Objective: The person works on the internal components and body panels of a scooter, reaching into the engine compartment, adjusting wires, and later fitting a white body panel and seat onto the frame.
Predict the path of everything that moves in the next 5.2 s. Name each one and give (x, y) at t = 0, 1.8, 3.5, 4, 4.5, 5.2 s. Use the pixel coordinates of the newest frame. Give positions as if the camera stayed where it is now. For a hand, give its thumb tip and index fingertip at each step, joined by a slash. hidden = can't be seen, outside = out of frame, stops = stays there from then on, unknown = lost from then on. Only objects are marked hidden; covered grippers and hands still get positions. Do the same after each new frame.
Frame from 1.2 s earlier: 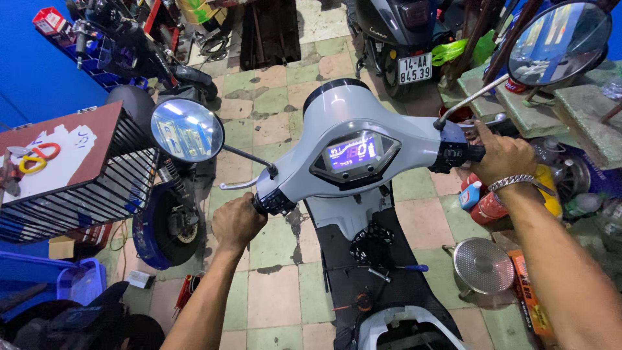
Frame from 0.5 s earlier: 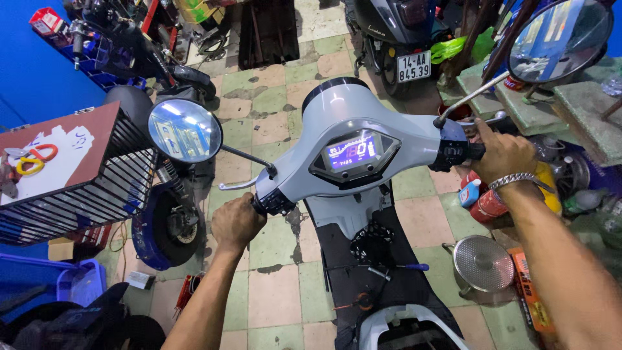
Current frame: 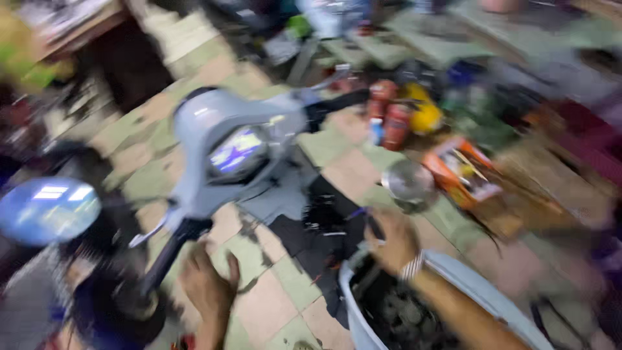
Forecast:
left hand: (229, 254)/(205, 241) outside unknown
right hand: (370, 231)/(373, 211) outside outside outside outside (380, 230)/(373, 202)

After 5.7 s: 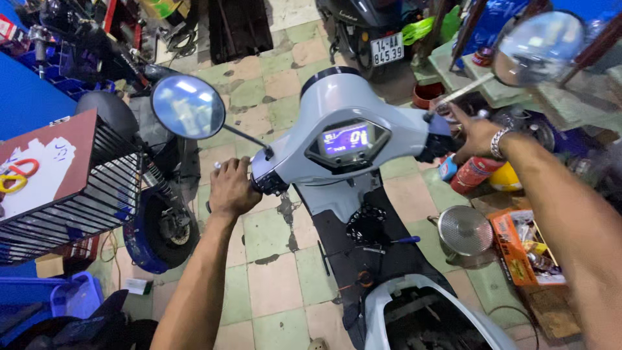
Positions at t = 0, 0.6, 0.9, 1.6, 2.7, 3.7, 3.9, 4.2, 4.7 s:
left hand: (255, 185)/(247, 159) (254, 190)/(246, 157) (254, 186)/(246, 157) (257, 186)/(247, 160) (261, 192)/(248, 165) (260, 193)/(249, 168) (263, 194)/(248, 169) (262, 195)/(248, 170) (265, 202)/(250, 177)
right hand: (455, 163)/(452, 103) (455, 157)/(455, 111) (452, 159)/(454, 112) (455, 156)/(454, 112) (451, 139)/(457, 114) (450, 124)/(454, 115) (451, 124)/(453, 115) (451, 122)/(455, 116) (450, 139)/(454, 91)

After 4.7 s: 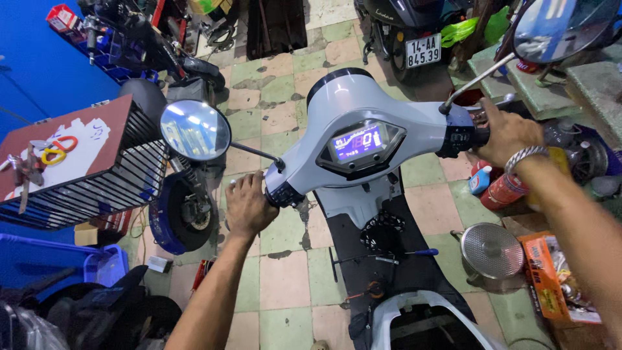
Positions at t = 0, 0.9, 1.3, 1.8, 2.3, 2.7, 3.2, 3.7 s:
pale grey scooter handlebar with display: (359, 144) (360, 141) (359, 142) (360, 143) (360, 143) (361, 145) (351, 166) (351, 166)
left hand: (273, 198)/(261, 172) (272, 194)/(260, 170) (269, 198)/(256, 184) (271, 199)/(258, 187) (270, 198)/(252, 160) (272, 201)/(254, 163) (299, 265)/(289, 238) outside
right hand: (477, 150)/(486, 98) (481, 159)/(481, 102) (481, 158)/(479, 103) (483, 158)/(483, 102) (483, 158)/(485, 103) (485, 162)/(486, 105) (411, 335)/(436, 311) outside

